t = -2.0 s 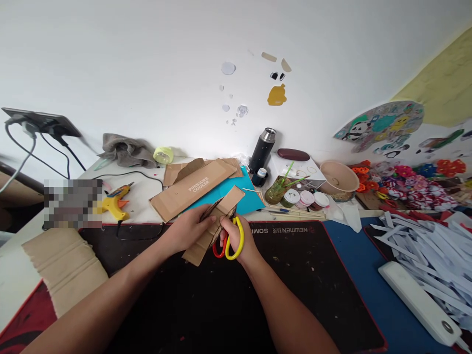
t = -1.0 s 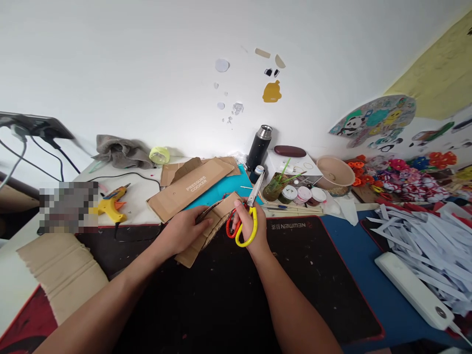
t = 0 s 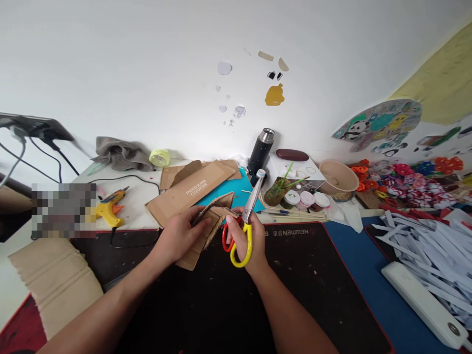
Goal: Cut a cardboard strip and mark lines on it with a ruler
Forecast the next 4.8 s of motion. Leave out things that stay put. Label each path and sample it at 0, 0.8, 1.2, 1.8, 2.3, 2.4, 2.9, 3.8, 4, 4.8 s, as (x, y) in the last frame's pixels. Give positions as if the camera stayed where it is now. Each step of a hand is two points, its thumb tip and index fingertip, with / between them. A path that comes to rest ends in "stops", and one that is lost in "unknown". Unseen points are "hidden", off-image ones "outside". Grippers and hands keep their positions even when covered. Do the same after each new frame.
red and yellow handled scissors: (243, 227) (250, 221) (249, 220) (244, 222) stops
narrow cardboard strip: (206, 234) (212, 238) (209, 233) (210, 234) (211, 234) (211, 234) (212, 236) (211, 237) (208, 238) (195, 241)
cardboard boat hull: (209, 208) (210, 217) (203, 218) (204, 218) (206, 219) (206, 219) (207, 220) (204, 221) (202, 220) (195, 222)
left hand: (213, 217)/(211, 213) (221, 225)/(217, 223) (218, 221)/(215, 221) (216, 221)/(214, 220) (215, 224)/(213, 217) (215, 225)/(214, 217) (217, 226)/(214, 220) (217, 224)/(214, 220) (214, 224)/(212, 223) (205, 230)/(203, 232)
right hand: (226, 214)/(230, 215) (239, 202)/(242, 209) (240, 203)/(239, 204) (231, 206)/(233, 208) (224, 211)/(230, 214) (225, 212)/(230, 214) (225, 212)/(233, 218) (224, 212)/(230, 215) stops

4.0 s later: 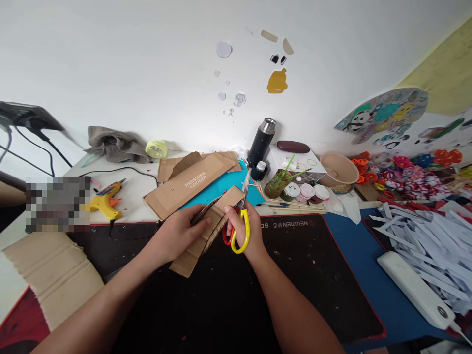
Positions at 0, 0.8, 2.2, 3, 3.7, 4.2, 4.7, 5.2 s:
red and yellow handled scissors: (240, 217) (242, 215) (246, 214) (247, 211) (244, 215) (249, 213) stops
narrow cardboard strip: (208, 230) (195, 233) (201, 222) (204, 221) (207, 205) (204, 215) stops
cardboard boat hull: (201, 212) (195, 215) (192, 213) (195, 210) (204, 196) (194, 207) (197, 209) (200, 204)
left hand: (214, 216)/(212, 216) (205, 222)/(203, 225) (193, 230)/(209, 205) (193, 226)/(208, 203) (191, 209)/(200, 193) (195, 221)/(205, 202) (208, 218)/(208, 206) (205, 209)/(206, 206)
right hand: (223, 204)/(230, 208) (226, 201)/(232, 206) (234, 198)/(236, 203) (234, 198)/(237, 204) (229, 200)/(233, 207) (238, 197)/(239, 203) (240, 196)/(241, 204) (240, 197)/(242, 205)

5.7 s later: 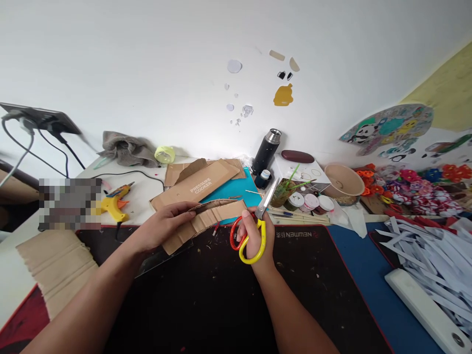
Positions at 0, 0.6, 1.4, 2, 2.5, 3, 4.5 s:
red and yellow handled scissors: (256, 225) (256, 222) (257, 221) (254, 245) (274, 262) (241, 271) (243, 265)
narrow cardboard strip: (204, 220) (208, 225) (210, 221) (198, 237) (214, 262) (207, 262) (203, 261)
cardboard boat hull: (209, 206) (196, 206) (191, 211) stops
left hand: (200, 211)/(203, 207) (192, 204)/(192, 198) (189, 229)/(191, 220) (174, 234)/(178, 233) (186, 254)/(192, 256) (186, 255)/(189, 253) (162, 275)/(167, 247)
right hand: (245, 208)/(246, 214) (247, 205)/(249, 213) (248, 206)/(251, 213) (240, 231)/(243, 238) (254, 250)/(256, 250) (236, 272)/(236, 259) (239, 269)/(237, 258)

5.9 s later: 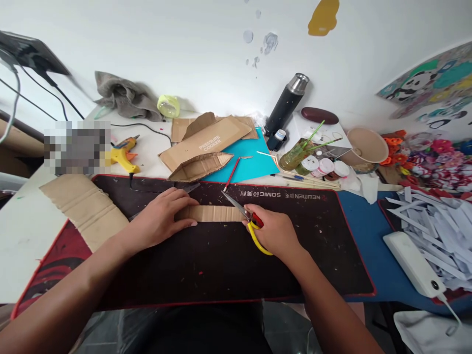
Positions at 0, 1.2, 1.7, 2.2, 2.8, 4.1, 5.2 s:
red and yellow handled scissors: (250, 220) (274, 205) (275, 197) (269, 198) (266, 194) (272, 193) (272, 193)
narrow cardboard strip: (212, 213) (223, 214) (221, 213) (221, 213) (225, 213) (225, 212) (229, 211)
red pencil: (232, 174) (232, 174) (232, 174) (232, 174) (232, 174) (232, 172) (282, 206)
left hand: (199, 220)/(198, 207) (202, 222)/(205, 204) (179, 199)/(180, 193) (177, 197)/(181, 191) (193, 221)/(196, 208) (229, 188)/(221, 189) (232, 226)/(241, 218)
right hand: (247, 221)/(244, 209) (260, 202)/(260, 204) (268, 199)/(274, 190) (271, 205)/(269, 188) (267, 199)/(263, 192) (257, 201)/(252, 200) (273, 200)/(264, 194)

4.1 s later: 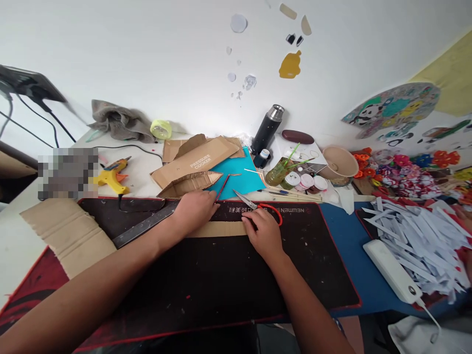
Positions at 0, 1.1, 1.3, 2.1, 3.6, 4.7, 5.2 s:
red pencil: (221, 190) (267, 221) (273, 218) (270, 221) (237, 228) (239, 224) (238, 223)
clear plastic ruler: (146, 225) (146, 225) (146, 225) (155, 220) (208, 229) (207, 229) (205, 227)
left hand: (218, 205)/(212, 206) (221, 244)/(231, 235) (217, 245)/(229, 235) (158, 223)/(151, 222) (199, 230)/(203, 226) (194, 258)/(205, 240) (193, 259)/(201, 236)
right hand: (245, 217)/(241, 216) (259, 215)/(252, 210) (266, 214)/(259, 208) (262, 217)/(257, 212) (227, 230)/(223, 220) stops

